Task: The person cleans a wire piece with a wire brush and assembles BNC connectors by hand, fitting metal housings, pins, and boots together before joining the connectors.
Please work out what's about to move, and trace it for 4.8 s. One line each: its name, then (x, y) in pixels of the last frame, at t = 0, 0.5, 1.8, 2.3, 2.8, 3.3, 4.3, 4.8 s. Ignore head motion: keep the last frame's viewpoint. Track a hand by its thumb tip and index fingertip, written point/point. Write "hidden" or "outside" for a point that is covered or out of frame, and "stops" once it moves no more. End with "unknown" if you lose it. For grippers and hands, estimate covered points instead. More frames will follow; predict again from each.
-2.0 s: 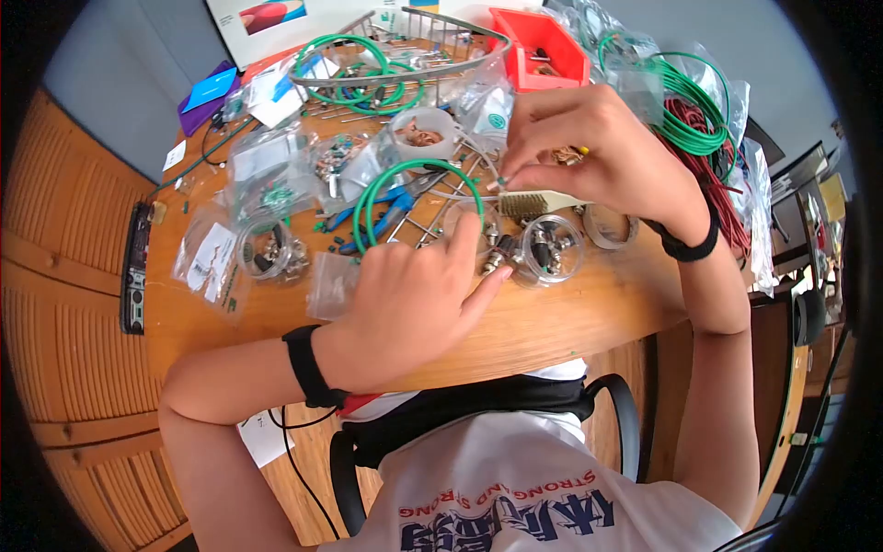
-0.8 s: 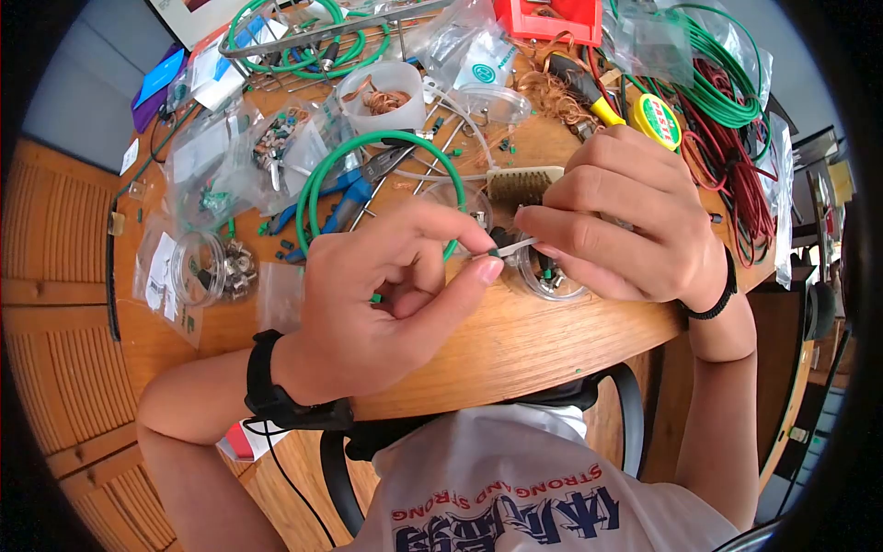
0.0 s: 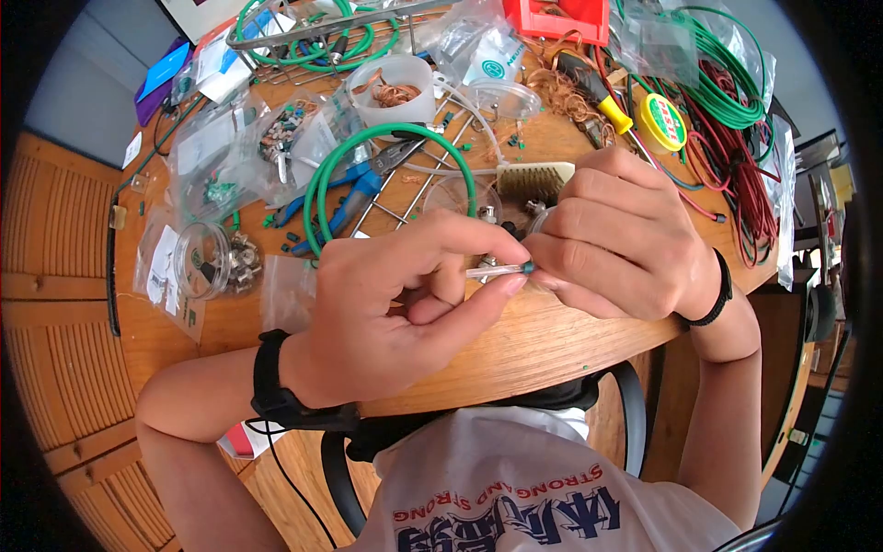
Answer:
short white wire piece with green sleeve: (502, 270) (503, 267) (525, 269) (517, 268) (526, 262) (525, 256) (564, 124) hidden
left hand: (489, 280)/(505, 251) (483, 279)/(498, 250) (483, 277)/(500, 260) (478, 282)/(497, 250) (475, 277)/(494, 254) (488, 267)/(494, 252) (493, 293)/(477, 326) (520, 340)/(499, 364)
right hand: (534, 262)/(543, 244) (541, 259)/(545, 243) (530, 270)/(542, 243) (543, 268)/(547, 239) (536, 265)/(538, 235) (550, 256)/(552, 229) (579, 154)/(607, 150) (583, 123)/(598, 106)

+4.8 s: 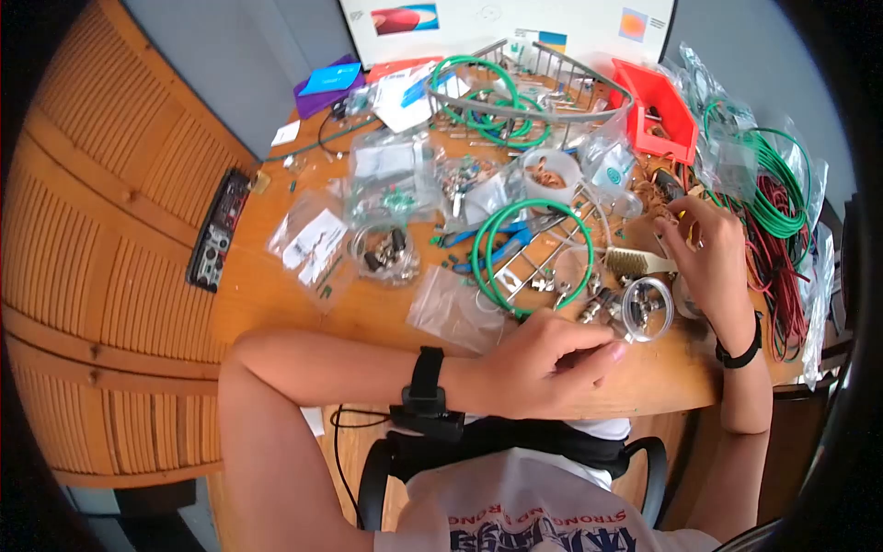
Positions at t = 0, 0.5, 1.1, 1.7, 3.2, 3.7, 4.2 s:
small silver metal connector: hidden hidden hidden (383, 248) (622, 340) stops
left hand: (614, 349)/(593, 371) (616, 376)/(583, 405) (616, 366)/(587, 399) (616, 366)/(591, 396) (609, 346)/(611, 362) (607, 357)/(602, 372) (608, 358)/(606, 376)
right hand: (667, 226)/(678, 214) (603, 200)/(605, 176) (394, 236)/(381, 222) (400, 237)/(393, 227) (638, 348)/(629, 328) (638, 351)/(636, 330) (636, 351)/(638, 328)

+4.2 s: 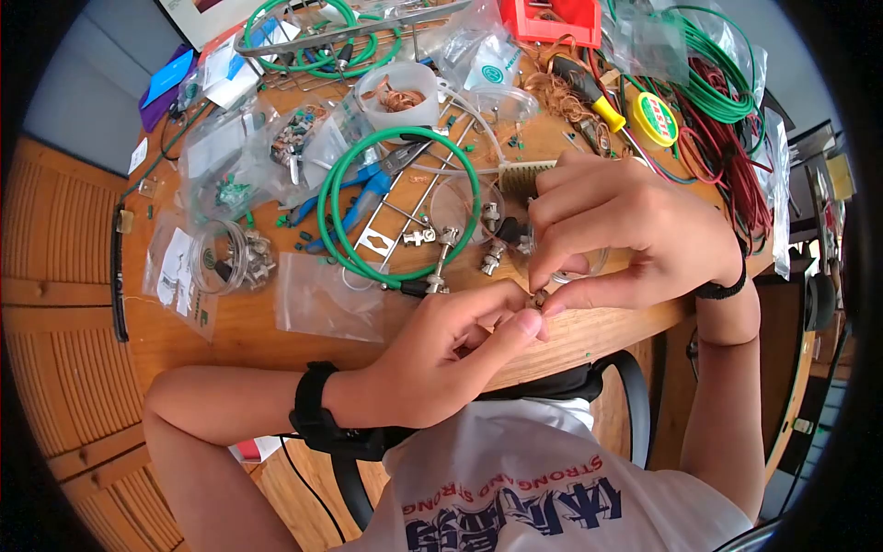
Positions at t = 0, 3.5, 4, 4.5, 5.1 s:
small silver metal connector: (539, 298) (523, 301) (525, 302) (518, 305) (519, 309)
left hand: (526, 321)/(532, 339) (512, 309)/(512, 328) (516, 306)/(517, 332) (511, 300)/(506, 341) (508, 305)/(501, 343)

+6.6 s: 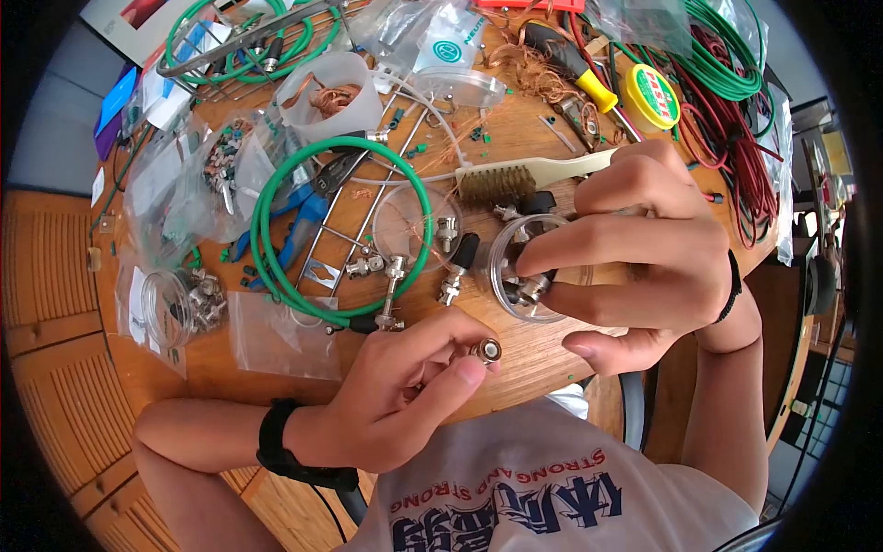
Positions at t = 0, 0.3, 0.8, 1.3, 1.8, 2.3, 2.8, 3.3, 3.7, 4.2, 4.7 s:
small silver metal connector: (488, 351) (493, 349) (491, 349) (486, 369) (471, 364) (476, 369) (490, 378) (486, 382) (488, 356) (491, 368) (485, 354)
BNC connector with black boot: (535, 286) (542, 293) (527, 309) (526, 319) (526, 328) (526, 337) (515, 365) (507, 369) (520, 353) (520, 359) (524, 351)
left hand: (469, 359)/(483, 360) (470, 360)/(496, 352) (478, 364)/(494, 339) (479, 374)/(495, 351) (474, 366)/(490, 345) (489, 393)/(441, 339) (491, 416)/(451, 380) (486, 429)/(453, 372) (486, 376)/(469, 336) (479, 386)/(448, 359) (472, 371)/(441, 349)
right hand: (565, 344)/(581, 290) (547, 310)/(570, 302) (534, 313)/(522, 288) (541, 310)/(525, 297) (539, 341)/(527, 300) (540, 348)/(535, 317) (531, 377)/(528, 352) (528, 378)/(524, 355) (532, 371)/(525, 338) (529, 380)/(529, 347) (532, 393)/(523, 332)

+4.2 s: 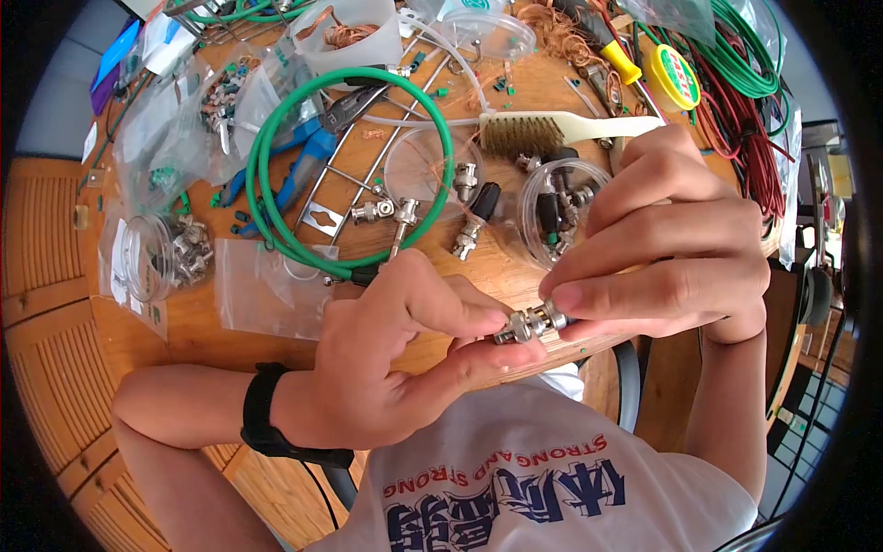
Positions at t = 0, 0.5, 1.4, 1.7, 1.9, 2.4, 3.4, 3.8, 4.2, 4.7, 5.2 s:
small silver metal connector: (515, 328) (509, 313) (518, 331) (516, 314) (511, 316) (506, 308) (513, 312) (515, 313) (513, 313) (512, 315) (512, 300)
BNC connector with black boot: (553, 316) (560, 306) (575, 317) (576, 302) (567, 305) (554, 300) (554, 304) (567, 301) (545, 305) (574, 302) (611, 260)
left hand: (498, 350)/(470, 316) (490, 333)/(463, 303) (498, 354)/(477, 314) (481, 336)/(462, 296) (479, 334)/(466, 298) (479, 333)/(464, 301) (482, 335)/(473, 303) (482, 335)/(475, 307) (481, 334)/(471, 305) (479, 332)/(472, 307) (484, 324)/(462, 289)
right hand: (560, 343)/(568, 301) (565, 357)/(562, 282) (577, 399)/(578, 276) (565, 386)/(562, 262) (554, 350)/(557, 270) (558, 333)/(557, 269) (551, 324)/(552, 281) (553, 340)/(552, 273) (561, 295)/(560, 304) (553, 337)/(556, 267) (589, 273)/(602, 248)

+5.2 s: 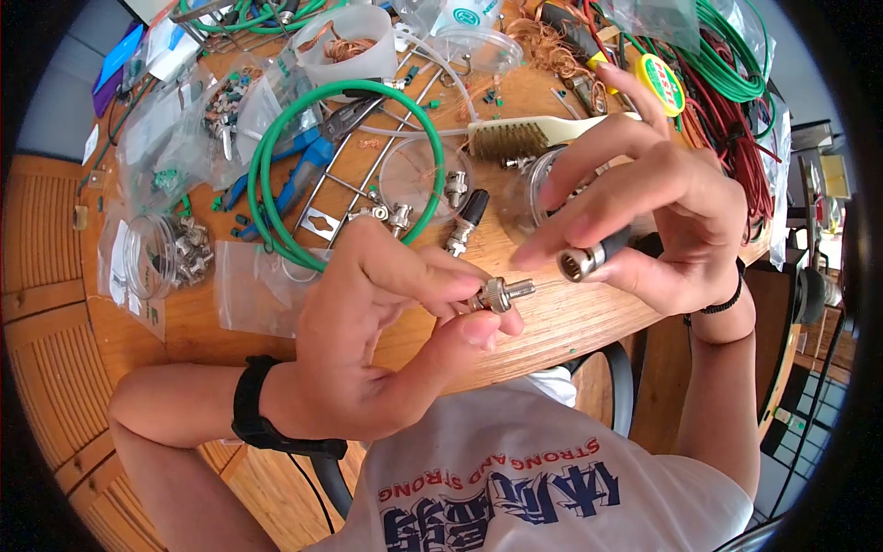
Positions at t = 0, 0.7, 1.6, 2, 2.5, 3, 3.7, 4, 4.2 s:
BNC connector with black boot: (592, 255) (605, 266) (551, 278) (541, 297) (545, 300) (548, 297) (553, 291) (543, 291) (546, 292)
left hand: (474, 318)/(452, 282) (466, 309)/(468, 260) (461, 311)/(462, 274) (472, 325)/(467, 288) (492, 328)/(482, 292) (467, 323)/(472, 296) (479, 330)/(471, 295) (462, 321)/(470, 295) (464, 324)/(475, 303)
right hand: (572, 268)/(584, 244) (593, 261)/(621, 263) (549, 277)/(561, 263) (540, 315)/(542, 286) (553, 316)/(546, 286) (546, 325)/(552, 275) (545, 344)/(547, 253) (539, 332)/(553, 269) (544, 343)/(558, 267)

